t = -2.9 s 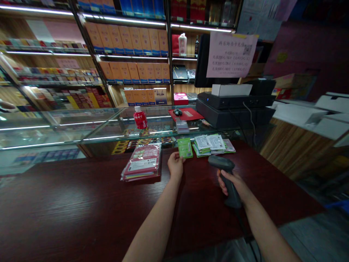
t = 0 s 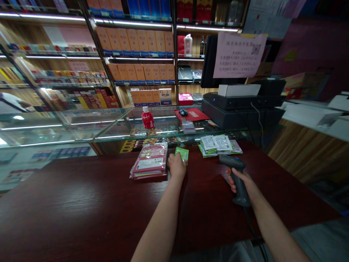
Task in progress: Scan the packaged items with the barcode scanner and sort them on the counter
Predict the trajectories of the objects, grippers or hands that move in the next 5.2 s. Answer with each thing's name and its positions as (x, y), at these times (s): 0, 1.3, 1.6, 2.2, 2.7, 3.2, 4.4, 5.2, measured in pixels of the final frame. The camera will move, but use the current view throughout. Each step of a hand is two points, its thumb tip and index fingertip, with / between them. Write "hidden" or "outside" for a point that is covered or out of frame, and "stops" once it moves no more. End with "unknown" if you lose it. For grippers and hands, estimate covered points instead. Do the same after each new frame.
handheld barcode scanner: (238, 177) (237, 178) (238, 177) (242, 173) (241, 173) (238, 176) (235, 179) (222, 158)
green sachet: (182, 156) (147, 151) (155, 150) stops
silver-white sachet: (208, 143) (208, 143) (208, 143) (208, 143) (206, 140) (195, 154) (193, 155) (169, 142)
left hand: (184, 161)/(180, 156) (159, 155)/(159, 159) (167, 153)/(167, 150) (202, 145)/(202, 146) (201, 142)/(200, 145) (187, 153)/(186, 155) (185, 153)/(186, 155) (165, 147)/(163, 145)
right hand: (231, 169)/(227, 172) (231, 169)/(227, 173) (231, 168)/(227, 171) (236, 166)/(231, 165) (236, 165)/(230, 164) (231, 170)/(226, 168) (230, 175)/(225, 174) (222, 156)/(216, 154)

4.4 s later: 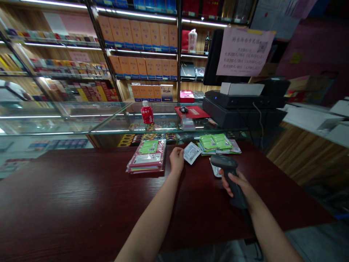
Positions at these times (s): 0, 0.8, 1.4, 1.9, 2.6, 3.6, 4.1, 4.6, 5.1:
handheld barcode scanner: (232, 178) (220, 157) (220, 161) (220, 161) (220, 162) (248, 161) (251, 166) (252, 166) (246, 164)
silver-white sachet: (191, 153) (167, 138) (148, 145) (157, 145) (145, 146) stops
silver-white sachet: (215, 169) (215, 169) (215, 169) (215, 169) (215, 169) (215, 169) (226, 164) (224, 164) (207, 151)
left hand: (183, 150)/(184, 152) (163, 143)/(161, 141) (141, 146)/(142, 145) (147, 145)/(149, 143) (138, 148)/(136, 146) (199, 159)/(200, 157) (221, 170)/(211, 161) (214, 169)/(212, 164) (199, 150)/(196, 148)
right hand: (227, 174)/(222, 173) (220, 155)/(214, 152) (219, 158)/(214, 155) (219, 157)/(213, 155) (219, 158)/(214, 155) (248, 156)/(242, 155) (251, 159)/(244, 158) (252, 160)/(245, 159) (250, 160)/(238, 156)

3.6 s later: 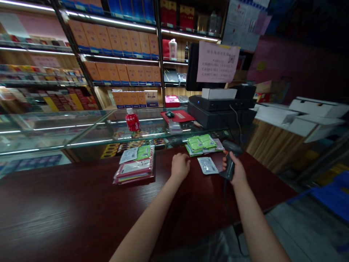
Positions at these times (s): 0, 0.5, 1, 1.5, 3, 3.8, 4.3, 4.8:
handheld barcode scanner: (230, 157) (232, 161) (233, 161) (229, 160) (223, 162) (225, 161) (223, 160) (221, 161)
silver-white sachet: (208, 165) (208, 163) (209, 163) (193, 154) (187, 152) (190, 151) (189, 150) (186, 150)
left hand: (188, 161)/(188, 159) (209, 169)/(200, 161) (203, 168)/(201, 165) (188, 153)/(184, 151) (180, 151)/(177, 149) (184, 153)/(180, 154) (186, 154)/(183, 152) (183, 154)/(179, 155)
right hand: (229, 153)/(225, 153) (232, 155)/(227, 155) (233, 156)/(227, 155) (231, 156)/(222, 154) (224, 157)/(215, 157) (225, 156)/(219, 157) (225, 156)/(217, 157) (222, 157)/(214, 158)

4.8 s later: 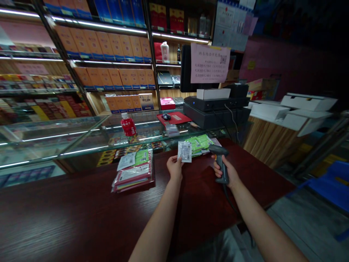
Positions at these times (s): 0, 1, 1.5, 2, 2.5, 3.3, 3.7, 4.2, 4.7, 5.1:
handheld barcode scanner: (220, 161) (220, 162) (224, 159) (223, 158) (220, 162) (217, 165) (219, 163) (218, 165) stops
silver-white sachet: (185, 151) (159, 158) stops
green sachet: (195, 143) (195, 143) (195, 143) (189, 146) (183, 149) (182, 149) (182, 150) (153, 148) (127, 158) (128, 160)
left hand: (182, 156)/(178, 157) (174, 161)/(170, 160) (188, 151)/(188, 150) unknown
right hand: (221, 156)/(214, 158) (221, 157)/(214, 158) (225, 154)/(218, 155) (225, 152)/(217, 154) (219, 157)/(212, 157) (215, 161)/(210, 164) (217, 159)/(211, 161) (216, 160)/(211, 163) (215, 162)/(210, 165) (214, 163)/(210, 165)

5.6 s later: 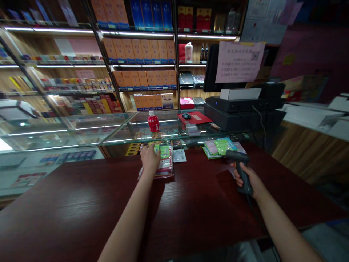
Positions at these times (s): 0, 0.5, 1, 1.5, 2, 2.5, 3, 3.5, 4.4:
handheld barcode scanner: (241, 169) (251, 164) (250, 162) (249, 163) (239, 170) (238, 172) (242, 168) (241, 171) (240, 170)
green sachet: (222, 147) (222, 147) (221, 146) (208, 144) (196, 147) (196, 148) (197, 149) (171, 149) (163, 151)
left hand: (159, 151)/(155, 145) (213, 154)/(214, 151) (223, 148)/(217, 148) (211, 149)/(206, 150) (197, 155)/(195, 155) (196, 156)/(194, 155) (197, 156)/(195, 155) (170, 152)/(167, 152) (169, 156)/(166, 155)
right hand: (239, 164)/(233, 165) (251, 158)/(245, 160) (251, 157)/(244, 159) (249, 157)/(242, 160) (236, 167)/(230, 167) (235, 168)/(231, 170) (240, 163)/(235, 166) (238, 165)/(232, 168) (237, 166)/(232, 168)

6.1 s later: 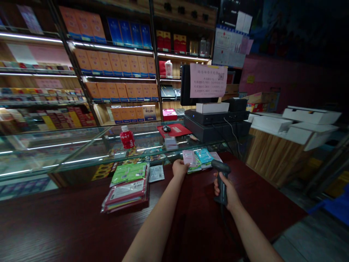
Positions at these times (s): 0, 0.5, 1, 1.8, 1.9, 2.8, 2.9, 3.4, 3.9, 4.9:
handheld barcode scanner: (221, 179) (219, 182) (213, 189) (218, 184) (219, 184) (217, 187) (218, 186) (217, 187) (220, 183) (226, 177)
pink sachet: (189, 158) (179, 166) (177, 166) (178, 166) (178, 167) (119, 178) (120, 179) (121, 177) (120, 176) hidden
left hand: (189, 164)/(186, 165) (178, 173)/(175, 175) (176, 173)/(175, 174) (178, 173)/(175, 174) (178, 173)/(175, 175) (111, 183)/(112, 183) (115, 181)/(114, 182) (122, 183)/(116, 179) (164, 172)/(165, 166) (201, 157)/(197, 158)
right hand: (220, 173)/(216, 175) (216, 177)/(211, 178) (210, 185)/(206, 188) (215, 179)/(211, 181) (215, 179)/(211, 181) (214, 181)/(210, 184) (214, 182)/(211, 184) (214, 182)/(211, 183) (218, 177)/(214, 179) (224, 170)/(221, 173)

